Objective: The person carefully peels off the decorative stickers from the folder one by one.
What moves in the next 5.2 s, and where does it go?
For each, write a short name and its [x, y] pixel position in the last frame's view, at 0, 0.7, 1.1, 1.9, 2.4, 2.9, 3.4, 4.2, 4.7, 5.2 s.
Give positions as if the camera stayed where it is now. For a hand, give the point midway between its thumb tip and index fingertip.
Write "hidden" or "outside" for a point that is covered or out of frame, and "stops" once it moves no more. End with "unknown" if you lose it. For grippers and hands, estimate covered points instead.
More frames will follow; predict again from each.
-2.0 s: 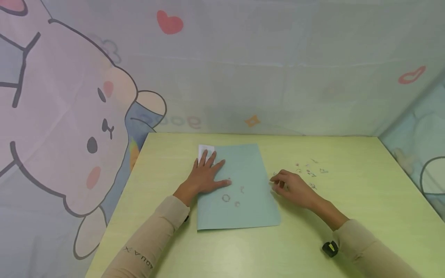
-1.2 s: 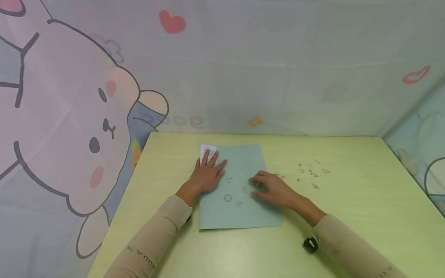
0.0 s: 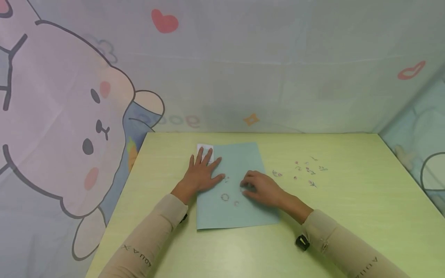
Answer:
crescent floral sticker: [242, 188] [242, 188] [241, 188] [242, 189] [242, 189] [248, 189] [262, 186] [284, 182] [298, 177] [307, 181]
right hand: [239, 187] [239, 186] [239, 184] [240, 185] [241, 186] [245, 184] [258, 181] [280, 178] [294, 171] [301, 176]

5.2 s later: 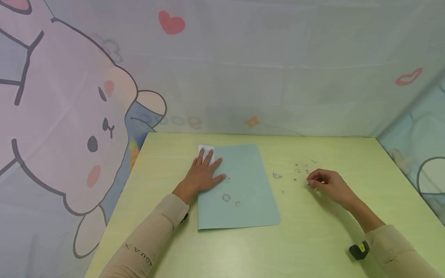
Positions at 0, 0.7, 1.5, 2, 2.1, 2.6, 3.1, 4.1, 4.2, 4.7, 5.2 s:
crescent floral sticker: [307, 183] [296, 192] stops
right hand: [301, 178] [290, 188] [287, 185] [275, 180] [272, 179] [247, 183] [230, 181] [226, 179] stops

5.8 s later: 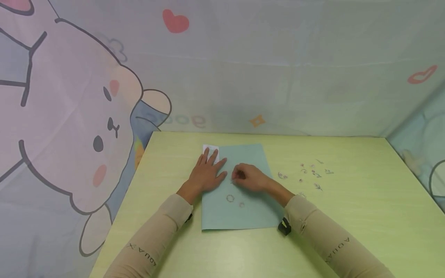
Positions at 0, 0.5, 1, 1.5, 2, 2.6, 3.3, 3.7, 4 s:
small pink and green floral sticker: [233, 182] [232, 182] [233, 182] [241, 180] [256, 175] [272, 170] [289, 159] [291, 163] [292, 165]
right hand: [231, 177] [232, 177] [233, 177] [239, 177] [254, 172] [269, 167] [283, 159] stops

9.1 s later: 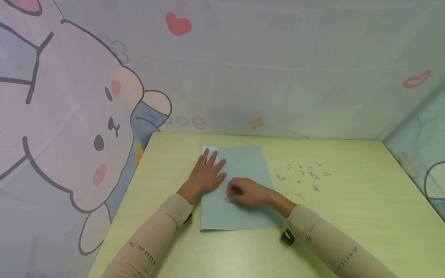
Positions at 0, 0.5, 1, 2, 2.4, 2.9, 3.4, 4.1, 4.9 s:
round wreath sticker: [229, 199] [229, 199] [231, 198] [256, 182] [267, 175] [275, 175] [286, 169] [304, 173] [308, 181]
right hand: [227, 194] [227, 193] [229, 193] [252, 179] [266, 172] [273, 171] [282, 166] [299, 168] [302, 175]

